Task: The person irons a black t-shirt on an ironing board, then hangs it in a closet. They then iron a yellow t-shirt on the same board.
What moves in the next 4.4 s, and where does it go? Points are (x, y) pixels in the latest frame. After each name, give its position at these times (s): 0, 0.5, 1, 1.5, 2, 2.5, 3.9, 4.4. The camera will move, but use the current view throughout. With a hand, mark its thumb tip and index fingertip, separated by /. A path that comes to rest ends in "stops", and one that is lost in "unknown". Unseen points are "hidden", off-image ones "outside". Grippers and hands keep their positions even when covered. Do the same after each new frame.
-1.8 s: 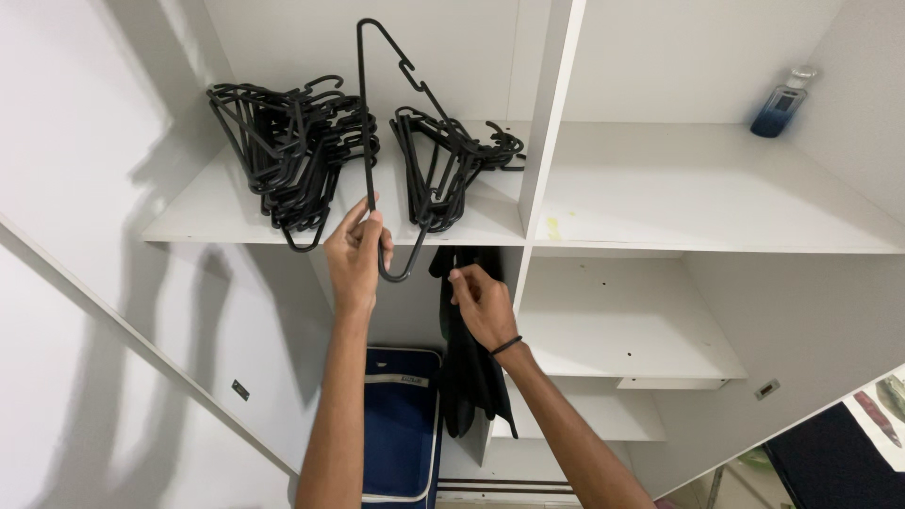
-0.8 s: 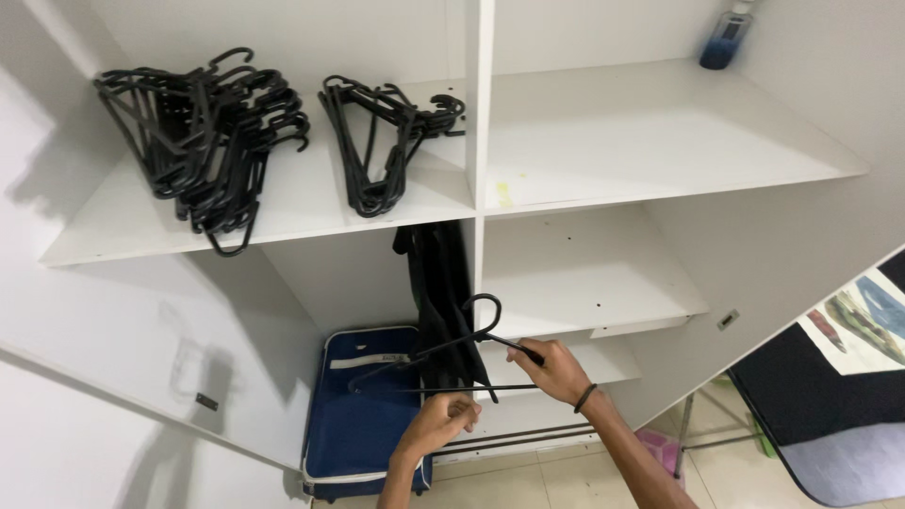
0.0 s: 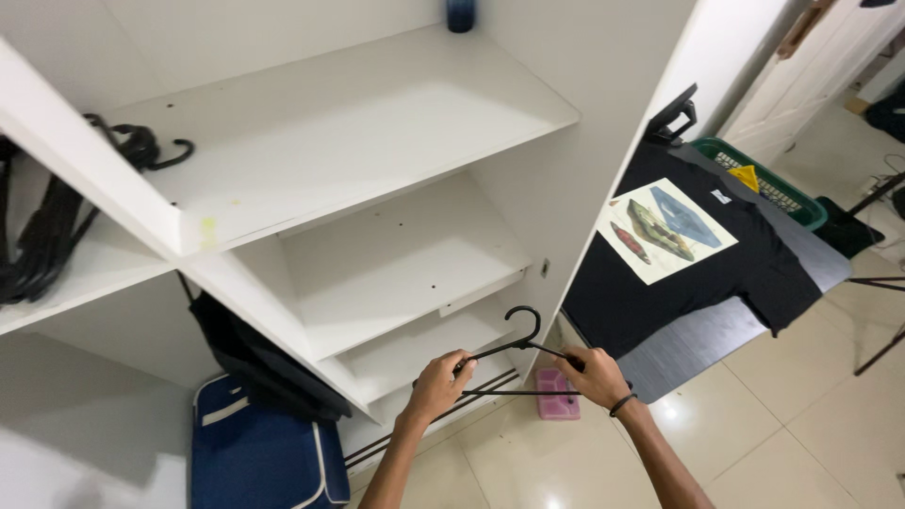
black plastic hanger: (520, 365) (616, 339) (656, 263) (702, 243) (757, 232) (779, 220) (759, 204) (763, 196)
black t-shirt with graphic print: (667, 247) (667, 247) (667, 247) (667, 247) (667, 247) (667, 247) (667, 247) (642, 215)
left hand: (474, 363)/(473, 364) (557, 334)/(558, 336) (608, 264)/(608, 263) (628, 241)/(616, 222) (661, 280)/(653, 270) (669, 262)/(661, 262) (730, 206)/(721, 202) (732, 200)/(729, 197)
right hand: (556, 359)/(559, 362) (647, 336)/(650, 341) (683, 259)/(686, 264) (744, 240)/(741, 254) (788, 240)/(779, 255) (804, 226)/(797, 241) (786, 202)/(774, 206) (784, 193)/(772, 199)

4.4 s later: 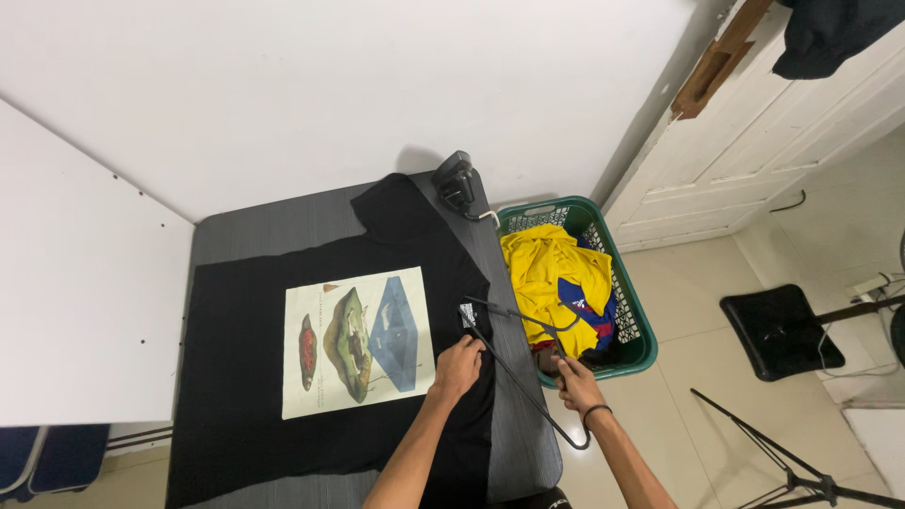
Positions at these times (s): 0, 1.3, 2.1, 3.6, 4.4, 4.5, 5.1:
black plastic hanger: (537, 353) (502, 338) (479, 300) (503, 316) (505, 321) stops
left hand: (477, 354)/(480, 347) (468, 362)/(471, 356) (472, 376)/(473, 369) (477, 377)/(467, 349) (497, 357)/(491, 357) (498, 355)/(493, 356) (490, 319)/(499, 292)
right hand: (560, 362)/(552, 360) (522, 340)/(512, 337) (497, 303)/(490, 297) (508, 346)/(509, 345) (507, 352)/(506, 352) stops

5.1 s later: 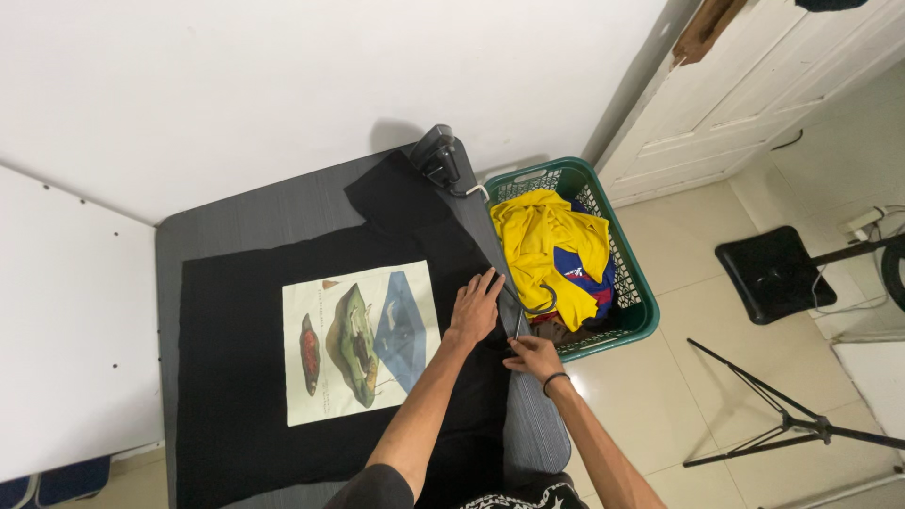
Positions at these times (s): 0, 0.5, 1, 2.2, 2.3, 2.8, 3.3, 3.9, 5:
left hand: (493, 306)/(500, 276) (485, 293)/(493, 269) (482, 288)/(490, 270) (475, 296)/(490, 278) (474, 290)/(491, 276) (469, 294)/(487, 269) (495, 314)/(503, 282) (406, 375)/(393, 348) (261, 457)/(233, 439)
right hand: (514, 341)/(512, 341) (521, 349)/(517, 350) (519, 346)/(515, 348) (521, 344)/(516, 347) (522, 344)/(517, 347) (521, 346)/(517, 347) (519, 344)/(515, 346) (527, 345)/(525, 341) (481, 373)/(485, 341)

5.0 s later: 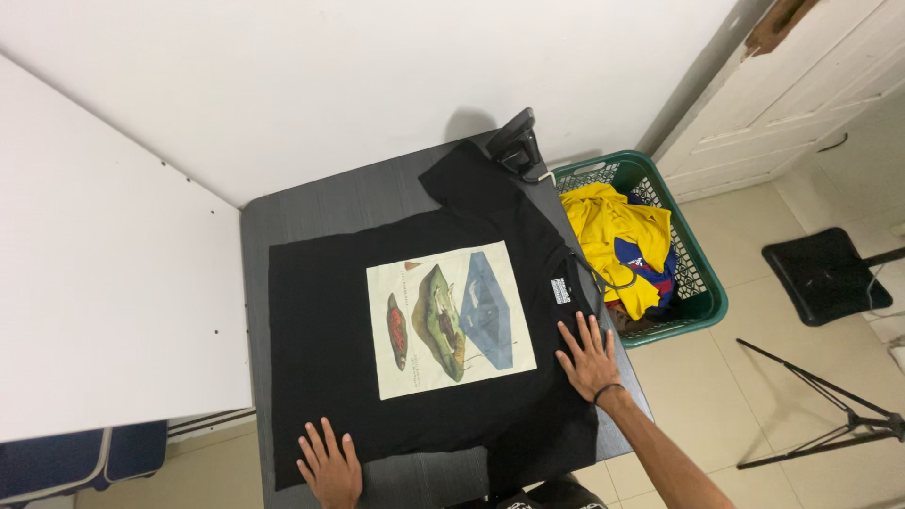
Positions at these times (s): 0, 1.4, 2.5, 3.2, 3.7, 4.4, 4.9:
black plastic hanger: (585, 286) (585, 286) (585, 286) (577, 279) (517, 265) (400, 356) (336, 398)
black t-shirt with graphic print: (436, 327) (436, 327) (436, 327) (428, 327) (414, 329) (405, 366) (392, 396)
left hand: (348, 429)/(320, 411) (341, 386)/(324, 367) (334, 290)/(318, 274) (389, 379)/(375, 356) (386, 368)/(376, 341) (342, 345)/(342, 330) (273, 463)/(257, 476)
right hand: (560, 355)/(563, 323) (487, 312)/(500, 285) (500, 237)/(524, 212) (579, 304)/(598, 298) (537, 313)/(542, 302) (454, 366)/(446, 362) (387, 363)/(387, 352)

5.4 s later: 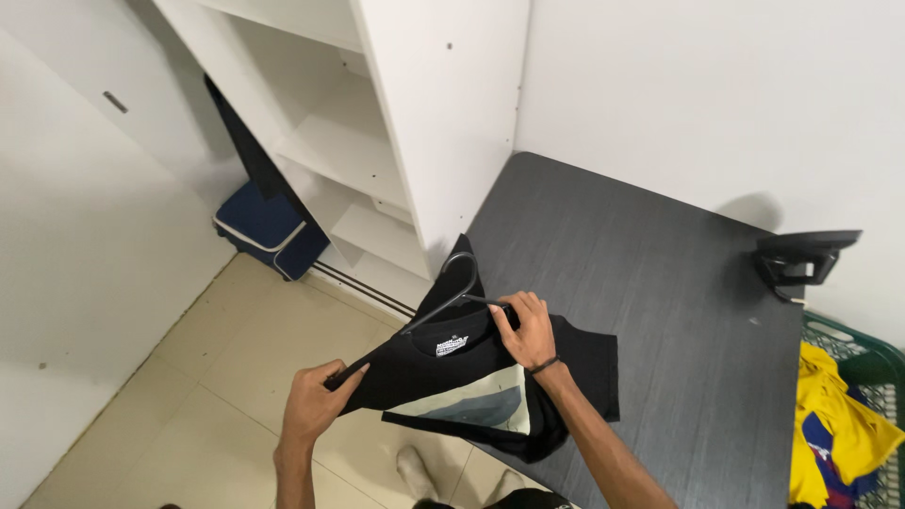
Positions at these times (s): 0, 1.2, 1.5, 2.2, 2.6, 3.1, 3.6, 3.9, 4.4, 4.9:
black plastic hanger: (441, 320) (247, 227) (210, 200) (135, 158) (83, 121) (67, 64) (81, 8) (113, 4) (129, 23) (144, 43)
black t-shirt with graphic print: (467, 389) (321, 323) (284, 285) (202, 236) (157, 201) (137, 151) (146, 96) (167, 75) (182, 74) (195, 94)
left hand: (361, 370)/(341, 393) (198, 262)/(197, 268) (175, 233)/(175, 239) (104, 178)/(112, 170) (70, 130)/(78, 120) (90, 66)/(100, 61) (122, 46)/(124, 14) (137, 52)/(159, 43) (157, 83)/(158, 62) (163, 106)/(166, 88)
right hand: (493, 307)/(499, 305) (301, 228)/(311, 224) (266, 206)/(277, 201) (198, 181)/(214, 192) (159, 169)/(178, 165) (109, 109)/(119, 119) (126, 42)/(149, 52) (164, 16)/(189, 23) (186, 19)/(209, 26) (196, 45)/(213, 47)

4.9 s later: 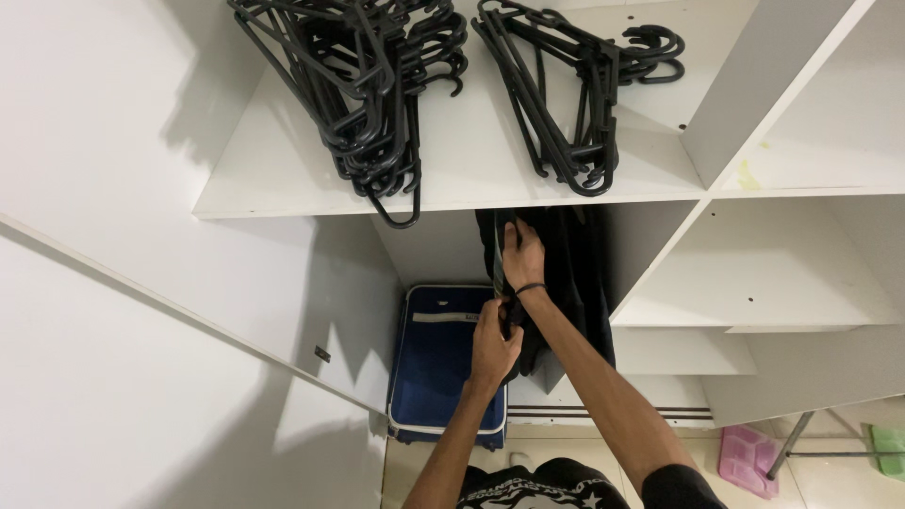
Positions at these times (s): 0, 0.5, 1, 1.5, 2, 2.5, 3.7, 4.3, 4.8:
left hand: (520, 324)/(507, 298) (521, 320)/(507, 298) (518, 329)/(496, 303) (507, 368)/(507, 351) (534, 343)/(529, 333) (548, 356)/(535, 345) (556, 354)/(549, 355) (613, 368)/(610, 367) (791, 394)/(783, 390)
right hand: (510, 226)/(510, 217) (509, 221)/(511, 211) (491, 292)/(525, 256) (525, 334)/(537, 318) (540, 341)/(546, 335) (563, 329)/(568, 316) (562, 352)/(562, 350) (672, 360)/(672, 359) (865, 426)/(863, 418)

